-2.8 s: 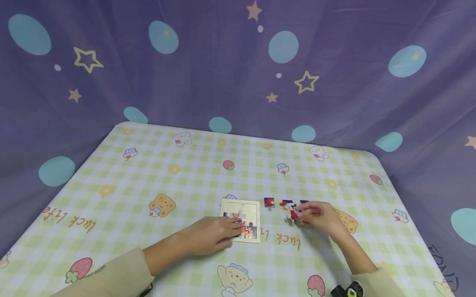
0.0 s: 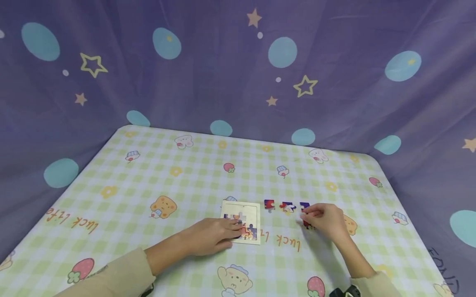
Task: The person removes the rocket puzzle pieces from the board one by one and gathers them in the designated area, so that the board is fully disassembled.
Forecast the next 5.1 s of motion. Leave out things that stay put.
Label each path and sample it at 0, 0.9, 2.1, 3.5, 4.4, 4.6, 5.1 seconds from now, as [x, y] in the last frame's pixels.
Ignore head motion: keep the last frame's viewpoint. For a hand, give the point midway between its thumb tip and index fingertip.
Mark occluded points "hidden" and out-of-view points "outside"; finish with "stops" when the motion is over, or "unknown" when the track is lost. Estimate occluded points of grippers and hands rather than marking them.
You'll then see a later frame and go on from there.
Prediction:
right hand: [297, 215] [239, 220] [238, 221] [235, 216] stops

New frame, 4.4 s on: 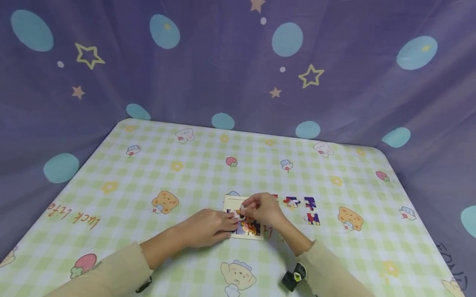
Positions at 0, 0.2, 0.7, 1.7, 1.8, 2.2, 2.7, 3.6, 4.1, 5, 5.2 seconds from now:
rocket window puzzle piece: [243, 214] [243, 215] [244, 215] [271, 214] [275, 214] [290, 216] [295, 218] stops
right hand: [237, 209] [237, 210] [240, 211] [269, 210] [273, 211] [287, 212] [291, 213] [276, 211] [240, 216] [233, 219] [233, 219]

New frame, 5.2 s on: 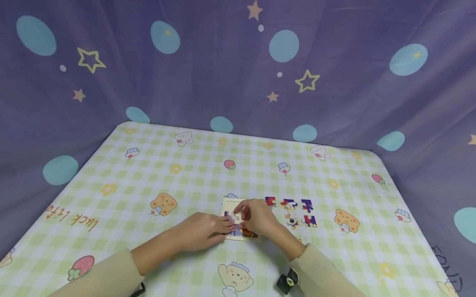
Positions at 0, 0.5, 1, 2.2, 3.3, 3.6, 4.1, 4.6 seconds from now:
purple and white puzzle piece: [230, 215] [231, 217] [230, 216] [245, 209] [273, 218] stops
right hand: [231, 221] [231, 220] [229, 217] [244, 207] [272, 215] [270, 215] [270, 214] [267, 213]

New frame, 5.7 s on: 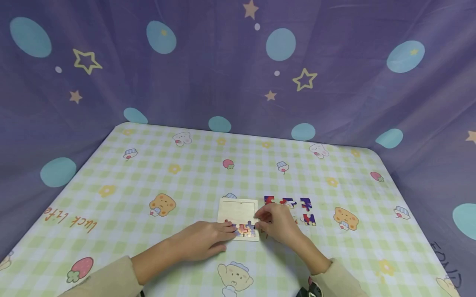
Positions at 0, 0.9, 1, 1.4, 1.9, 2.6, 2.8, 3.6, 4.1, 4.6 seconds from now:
purple and orange corner puzzle piece: [251, 230] [251, 231] [251, 231] [251, 231] [250, 229] [250, 230] [250, 230] [282, 222] [309, 233] [312, 236]
right hand: [250, 222] [243, 225] [243, 225] [243, 225] [243, 225] [243, 225] [242, 226] [276, 216] [300, 223] [303, 227]

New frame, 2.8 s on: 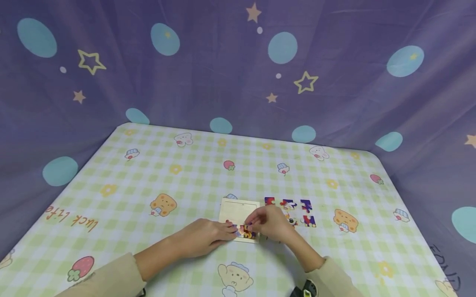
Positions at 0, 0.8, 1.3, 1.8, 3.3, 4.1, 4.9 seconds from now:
purple and orange corner puzzle piece: [251, 230] [282, 223] [309, 234] [312, 237] stops
right hand: [243, 227] [277, 216] [300, 224] [304, 228] [238, 228] [235, 234] [235, 234]

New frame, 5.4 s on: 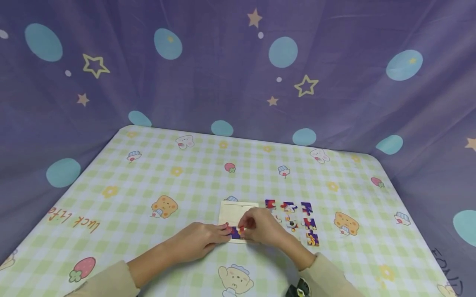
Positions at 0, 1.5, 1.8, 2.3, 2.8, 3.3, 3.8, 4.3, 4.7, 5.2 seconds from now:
purple, red and yellow puzzle piece: [238, 233] [261, 235] [282, 238] [294, 239] stops
left hand: [221, 240] [221, 240] [222, 241] [221, 240] [221, 241] [224, 239] [223, 228] [222, 222] stops
right hand: [235, 231] [260, 231] [279, 233] [291, 234] [291, 231] [266, 225] [240, 229] [227, 231] [223, 230] [223, 229]

